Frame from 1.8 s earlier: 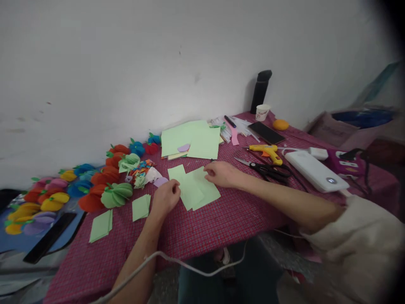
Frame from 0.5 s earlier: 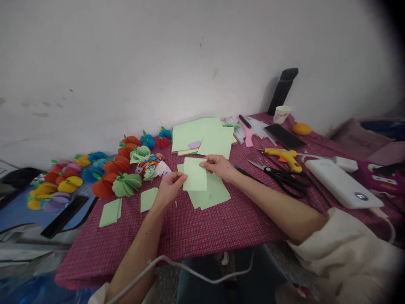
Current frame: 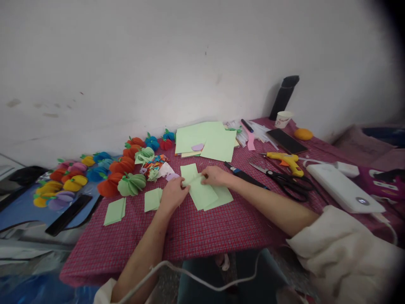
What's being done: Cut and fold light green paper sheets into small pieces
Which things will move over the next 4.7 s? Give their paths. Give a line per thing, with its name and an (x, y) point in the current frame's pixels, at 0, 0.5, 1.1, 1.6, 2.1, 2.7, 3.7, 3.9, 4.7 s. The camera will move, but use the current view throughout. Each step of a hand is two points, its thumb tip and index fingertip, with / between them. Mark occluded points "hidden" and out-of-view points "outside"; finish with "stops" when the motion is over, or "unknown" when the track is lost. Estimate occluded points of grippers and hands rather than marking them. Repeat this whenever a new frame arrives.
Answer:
small folded light green paper: (201, 192) (199, 194) (205, 192) (211, 207) (213, 202) (199, 182) (190, 179) (189, 180) (190, 175)
light green paper sheet: (220, 195) (220, 195) (220, 195) (216, 185) (228, 193) (223, 194) stops
small stack of light green paper pieces: (189, 171) (189, 171) (189, 171) (188, 174) (188, 174) (183, 179) hidden hidden hidden
left hand: (188, 186)/(185, 182) (187, 182)/(189, 183) (180, 178)/(180, 178) (193, 187)/(192, 186) (182, 181)/(184, 183) (178, 188)/(186, 179) (190, 190)/(185, 177) (191, 189)/(186, 177) (217, 204)/(216, 204)
right hand: (203, 184)/(203, 180) (200, 185)/(198, 177) (208, 182)/(206, 184) (207, 195)/(204, 196) (211, 191)/(210, 190) (204, 173)/(202, 173) (191, 171)/(191, 170) (193, 171)/(191, 166) (223, 183)/(219, 176)

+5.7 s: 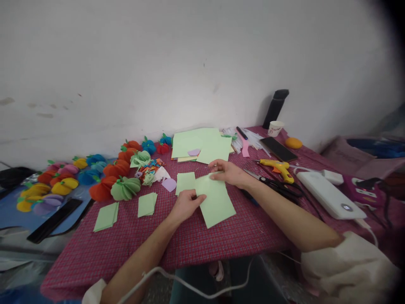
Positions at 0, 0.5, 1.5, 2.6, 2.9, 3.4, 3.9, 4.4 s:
light green paper sheet: (215, 199) (204, 189) (208, 194) (207, 202) (207, 204) (208, 206) (211, 189) (203, 182)
left hand: (206, 197)/(206, 201) (197, 187)/(199, 185) (193, 188)/(195, 188) (201, 191)/(204, 193) (203, 192)/(205, 197) (205, 192)/(204, 197) (201, 191)/(201, 198) (196, 186)/(195, 192)
right hand: (212, 177)/(210, 169) (213, 184)/(211, 190) (217, 183)/(212, 185) (221, 194)/(207, 196) (219, 194)/(208, 194) (208, 190)/(210, 195) (215, 176)/(215, 181) (214, 185)/(215, 193)

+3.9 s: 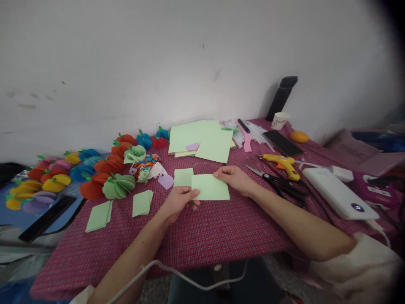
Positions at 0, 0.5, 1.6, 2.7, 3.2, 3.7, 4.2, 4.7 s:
light green paper sheet: (210, 187) (201, 181) (199, 204) (215, 203) (210, 194) (203, 185) (207, 195) (209, 199)
left hand: (200, 190)/(199, 197) (193, 185)/(193, 191) (197, 192)/(197, 200) (193, 191)/(193, 204) (197, 200)/(205, 182) (193, 188)/(197, 188) (199, 191)/(201, 192) (201, 193)/(200, 201)
right hand: (214, 174)/(215, 179) (213, 184)/(215, 192) (213, 203)/(218, 211) (220, 185)/(223, 190) (216, 181)/(220, 186) (221, 170)/(215, 173) (214, 180)/(217, 187) (213, 181)/(214, 189)

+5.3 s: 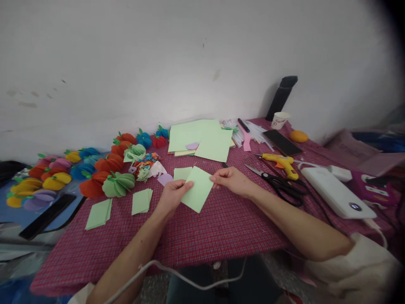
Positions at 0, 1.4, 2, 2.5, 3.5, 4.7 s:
light green paper sheet: (197, 188) (210, 227) (202, 213) (205, 219) (211, 191) (211, 191)
black and blue utility knife: (252, 196) (252, 196) (252, 196) (252, 196) (252, 196) (256, 218)
left hand: (194, 183)/(193, 188) (210, 212)/(206, 218) (199, 199)/(195, 209) (203, 202)/(198, 212) (209, 199)/(212, 181) (214, 209)/(214, 191)
right hand: (211, 179)/(212, 185) (210, 213)/(213, 216) (219, 187)/(219, 191) (206, 202)/(206, 206) (219, 189)/(220, 194) (269, 228)/(249, 211)

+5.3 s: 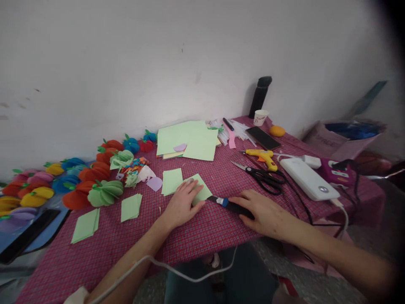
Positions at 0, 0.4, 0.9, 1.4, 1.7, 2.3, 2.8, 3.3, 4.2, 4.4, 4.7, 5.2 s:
black and blue utility knife: (232, 206) (226, 205) (229, 204) (223, 200) (226, 198) (224, 196) (221, 193) (222, 193) (219, 191) (216, 189) (218, 187) (213, 186)
left hand: (204, 203)/(204, 187) (211, 208)/(210, 186) unknown
right hand: (243, 214)/(229, 201) (238, 214)/(224, 201) (240, 212)/(227, 200) (232, 208)/(221, 196) (235, 207)/(224, 195) (232, 205)/(222, 193) (228, 201)/(219, 190) (229, 201)/(220, 190) (226, 198)/(217, 186) (222, 196)/(214, 186) (223, 194)/(215, 184) (219, 192)/(212, 182)

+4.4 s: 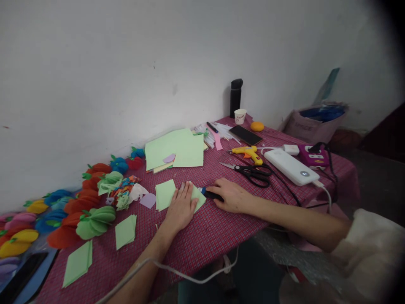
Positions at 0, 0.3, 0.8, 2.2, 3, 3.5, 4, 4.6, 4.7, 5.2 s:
light green paper sheet: (196, 197) (196, 197) (195, 197) (195, 198) (193, 199) (192, 198) (188, 187) (178, 182) (168, 187) (164, 195)
black and blue utility knife: (209, 194) (211, 192) (206, 192) (218, 177) hidden hidden hidden hidden (203, 174) (203, 174)
left hand: (197, 200)/(193, 184) (197, 200)/(194, 184) (197, 200)/(194, 184) (195, 199)/(193, 182) (184, 206)/(191, 207) (185, 206)/(191, 206) (183, 190)/(187, 186) (140, 186)/(145, 189) (147, 193)/(150, 197) (150, 195)/(153, 199)
right hand: (215, 200)/(206, 191) (216, 198)/(207, 189) (211, 196)/(204, 188) (218, 182)/(216, 174) (186, 186)/(186, 183) (191, 192)/(192, 191) (190, 183)/(187, 182) (181, 182)/(186, 186) (173, 186)/(180, 189) (167, 186)/(176, 182)

